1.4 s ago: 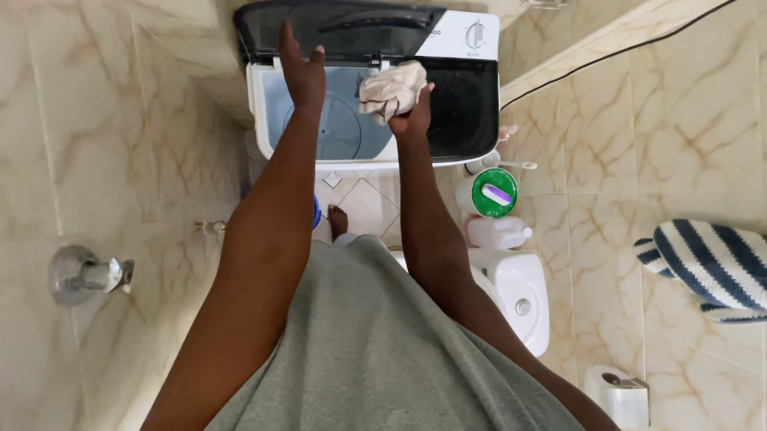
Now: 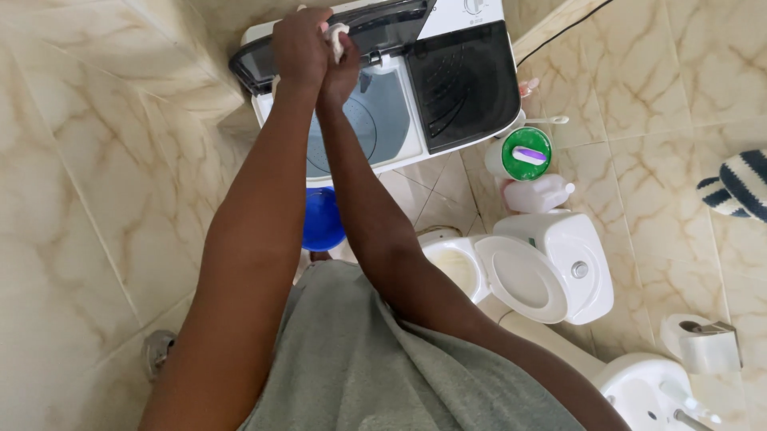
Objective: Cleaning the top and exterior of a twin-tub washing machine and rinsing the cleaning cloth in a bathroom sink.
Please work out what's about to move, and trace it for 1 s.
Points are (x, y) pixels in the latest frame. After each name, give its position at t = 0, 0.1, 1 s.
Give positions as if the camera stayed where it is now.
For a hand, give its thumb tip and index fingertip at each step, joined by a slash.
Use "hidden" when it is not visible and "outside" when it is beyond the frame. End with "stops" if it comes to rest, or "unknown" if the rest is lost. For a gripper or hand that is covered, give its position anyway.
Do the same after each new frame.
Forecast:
right hand: (331, 41)/(341, 35) (346, 31)/(344, 35) (377, 15)/(372, 34)

